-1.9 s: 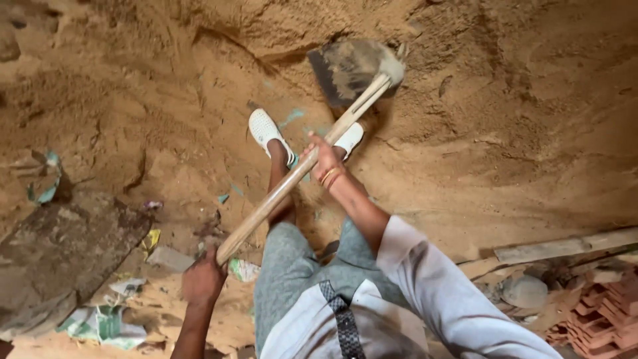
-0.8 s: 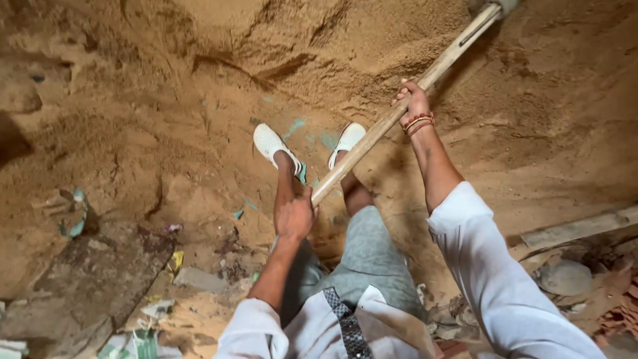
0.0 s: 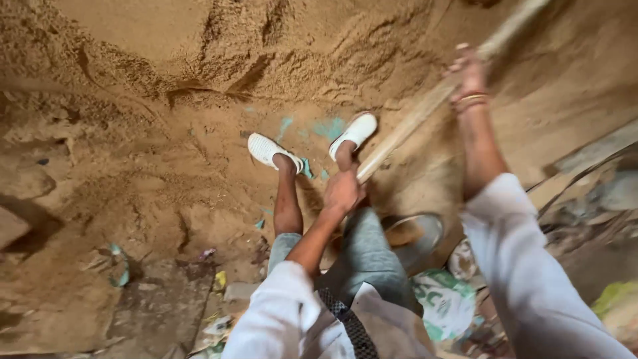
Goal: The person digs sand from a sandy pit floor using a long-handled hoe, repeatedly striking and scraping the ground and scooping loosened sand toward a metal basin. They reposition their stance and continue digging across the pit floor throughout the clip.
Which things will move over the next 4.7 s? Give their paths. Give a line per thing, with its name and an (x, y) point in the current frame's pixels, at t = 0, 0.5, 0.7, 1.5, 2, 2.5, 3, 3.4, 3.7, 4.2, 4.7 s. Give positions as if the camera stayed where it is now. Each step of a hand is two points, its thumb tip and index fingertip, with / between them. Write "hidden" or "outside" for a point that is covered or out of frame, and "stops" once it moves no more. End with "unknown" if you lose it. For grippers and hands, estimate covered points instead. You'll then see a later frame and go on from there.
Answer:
long wooden-handled hoe with metal blade: (454, 84) (430, 101) (472, 122) (444, 177) (453, 274) (463, 300) (463, 292) (480, 269) (467, 240) (453, 211) (459, 198)
left hand: (363, 183)/(357, 168) (317, 212)/(308, 197) (327, 229)/(317, 212) (251, 249)/(235, 239) (328, 225)/(315, 218) (443, 250)/(440, 243) (460, 250)/(454, 246) (451, 253)/(447, 247) (422, 238)/(422, 226) (412, 213)/(408, 198) (420, 219)/(412, 209)
right hand: (461, 45)/(463, 53) (407, 101)/(408, 107) (441, 119)/(440, 126) (450, 192)/(442, 190) (481, 266)/(472, 275) (459, 290)/(455, 296) (457, 282)/(453, 287) (479, 258)/(473, 260) (462, 224)/(455, 227) (459, 205)/(453, 206) (456, 190)/(451, 191)

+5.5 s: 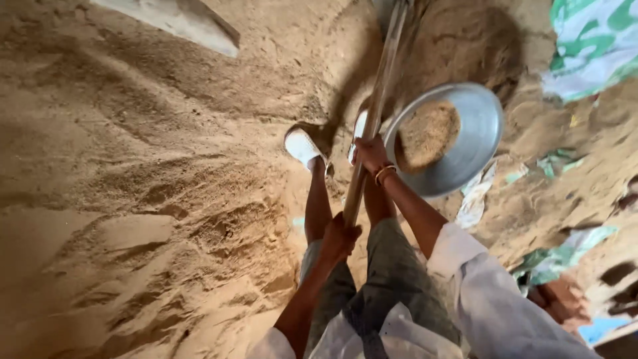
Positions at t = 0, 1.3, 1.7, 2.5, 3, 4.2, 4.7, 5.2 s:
long wooden-handled hoe with metal blade: (380, 95) (375, 54) (297, 149) (413, 37) (383, 47) (290, 174) (359, 112) (427, 8)
left hand: (360, 228)/(352, 224) (373, 160)/(368, 167) (231, 296)/(225, 274) (380, 148)/(376, 146) (378, 141)/(377, 139) (235, 343)/(233, 315) (321, 271)/(319, 258) (422, 85)/(415, 93)
right hand: (354, 140)/(359, 143) (361, 79)/(364, 81) (284, 146)/(284, 151) (387, 41)/(390, 46) (365, 82)/(367, 89) (285, 184)/(283, 185) (349, 114)/(351, 123) (408, 28)/(408, 41)

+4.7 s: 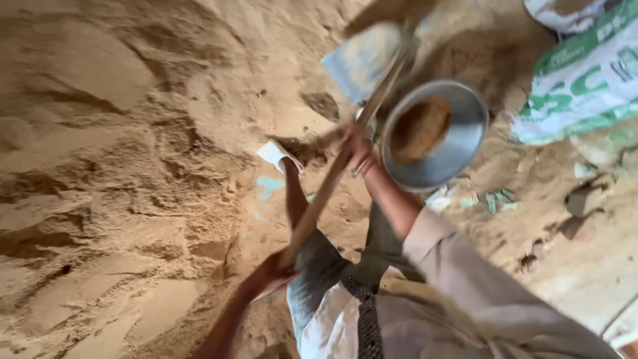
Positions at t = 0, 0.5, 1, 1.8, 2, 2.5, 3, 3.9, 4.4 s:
long wooden-handled hoe with metal blade: (359, 128) (436, 50) (354, 119) (344, 130) (318, 155) (328, 176) (438, 114) (378, 129) (375, 150)
left hand: (296, 274)/(295, 261) (419, 116)/(410, 122) (349, 210)/(343, 206) (326, 228)/(319, 237) (267, 297)/(265, 278) (247, 302)/(245, 289) (385, 233)/(378, 223) (361, 222)/(352, 215) (382, 224)/(381, 230)
right hand: (346, 127)/(347, 136) (417, 63)/(414, 74) (335, 171)/(336, 174) (337, 115)/(337, 116) (318, 122)/(324, 130) (324, 150)/(328, 158) (422, 108)/(425, 118) (353, 176)/(356, 178) (360, 179)/(362, 176)

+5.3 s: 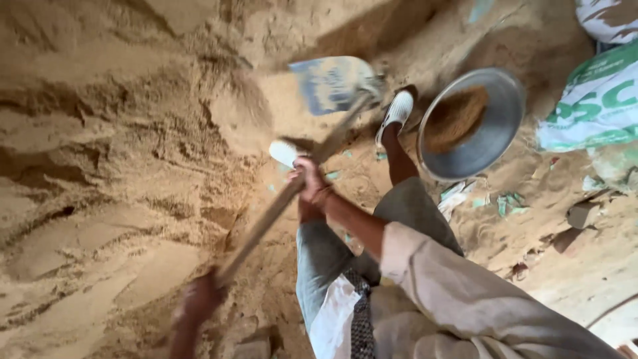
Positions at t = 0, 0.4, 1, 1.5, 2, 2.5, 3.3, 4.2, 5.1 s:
long wooden-handled hoe with metal blade: (319, 157) (440, 74) (439, 54) (383, 125) (383, 124) (342, 153) (380, 138) (442, 85) (383, 149)
left hand: (225, 284)/(218, 265) (376, 182)/(367, 174) (411, 136)/(406, 143) (386, 208)/(382, 210) (393, 195)/(390, 200) (283, 282)/(284, 270) (327, 299)/(317, 288) (410, 175)/(401, 173) (368, 218)/(365, 226)
right hand: (298, 155)/(304, 158) (414, 86)/(415, 97) (399, 95)/(400, 102) (360, 168)/(364, 170) (367, 154)/(371, 153) (341, 118)/(344, 125) (364, 132)/(369, 141) (400, 132)/(402, 135) (364, 152)/(365, 156)

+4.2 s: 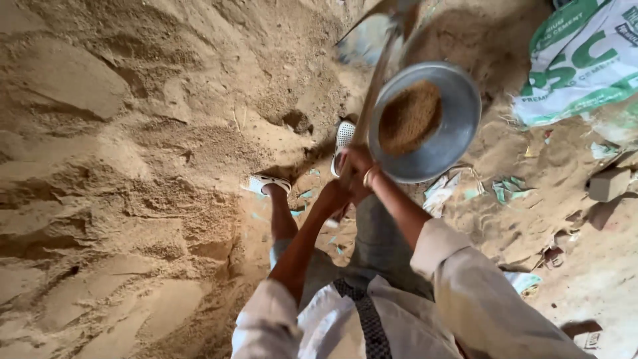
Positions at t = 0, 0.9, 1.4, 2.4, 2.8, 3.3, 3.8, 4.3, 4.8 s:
long wooden-handled hoe with metal blade: (372, 98) (309, 179) (232, 237) (398, 54) (367, 85) (322, 174) (303, 213) (279, 206) (228, 273)
left hand: (351, 198)/(345, 195) (300, 256)/(299, 264) outside (383, 135)/(374, 128) (349, 184)/(338, 169) (298, 257)/(291, 245) (286, 307)/(280, 296) (273, 283)/(271, 290) outside
right hand: (340, 151)/(342, 154) (296, 182)/(300, 185) (196, 264)/(201, 265) (379, 78)/(380, 83) (340, 136)/(340, 147) (299, 208)/(303, 209) (284, 253)/(289, 256) (269, 223)/(271, 225) (226, 253)/(228, 255)

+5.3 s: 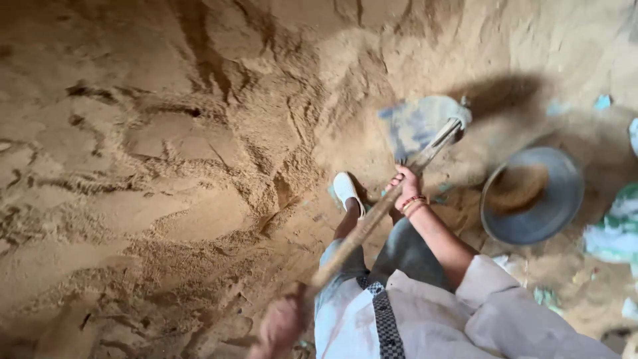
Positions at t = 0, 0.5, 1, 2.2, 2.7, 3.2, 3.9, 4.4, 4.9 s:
long wooden-handled hoe with metal blade: (399, 189) (294, 159) (266, 134) (359, 166) hidden hidden (354, 123) (340, 140) (315, 128)
left hand: (301, 301)/(298, 285) (313, 250)/(314, 257) (288, 173)/(287, 177) (380, 192)/(379, 194) unknown
right hand: (396, 166)/(401, 175) (293, 172)/(297, 178) (451, 155)/(448, 158) (504, 270)/(507, 274) (525, 206)/(517, 208) (555, 217)/(551, 222) (544, 239)/(539, 238) (577, 189)/(569, 192) (552, 169)/(553, 167)

